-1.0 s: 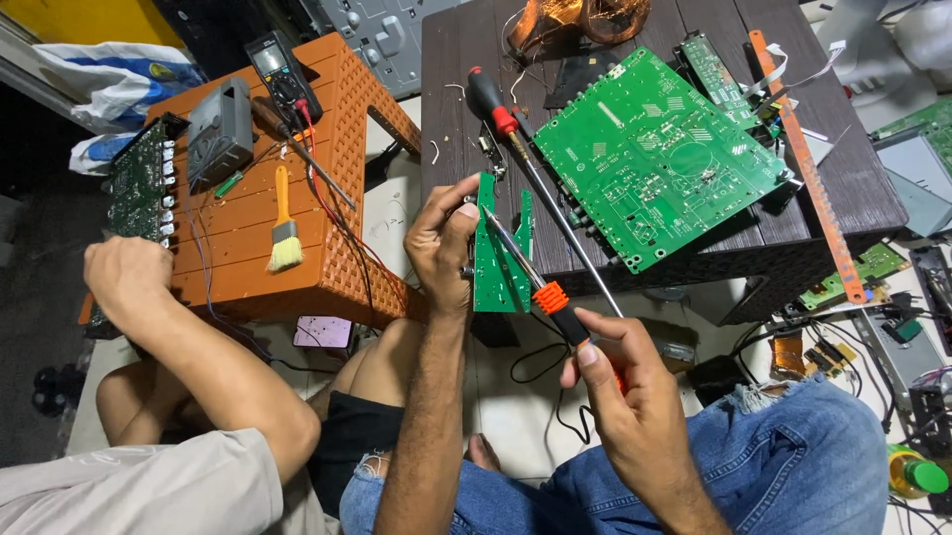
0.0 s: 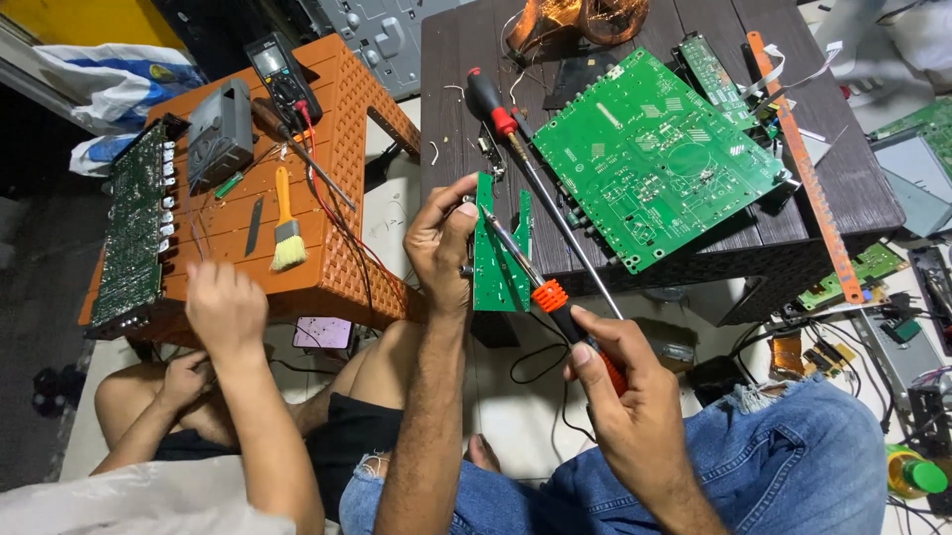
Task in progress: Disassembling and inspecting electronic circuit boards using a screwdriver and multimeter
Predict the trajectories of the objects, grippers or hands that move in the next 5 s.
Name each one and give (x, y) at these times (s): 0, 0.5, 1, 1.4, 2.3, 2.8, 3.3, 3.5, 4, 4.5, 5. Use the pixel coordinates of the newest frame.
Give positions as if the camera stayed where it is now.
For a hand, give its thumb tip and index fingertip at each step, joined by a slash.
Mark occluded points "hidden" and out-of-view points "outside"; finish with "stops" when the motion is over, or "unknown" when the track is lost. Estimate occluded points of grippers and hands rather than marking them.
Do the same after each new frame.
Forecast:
right hand: (577, 359)/(573, 319) (574, 359)/(570, 317) (571, 364)/(570, 320) (572, 370)/(571, 324) (577, 378)/(568, 324) (581, 376)/(571, 322) (577, 374)/(571, 321) (577, 373)/(573, 323) (577, 376)/(572, 323) stops

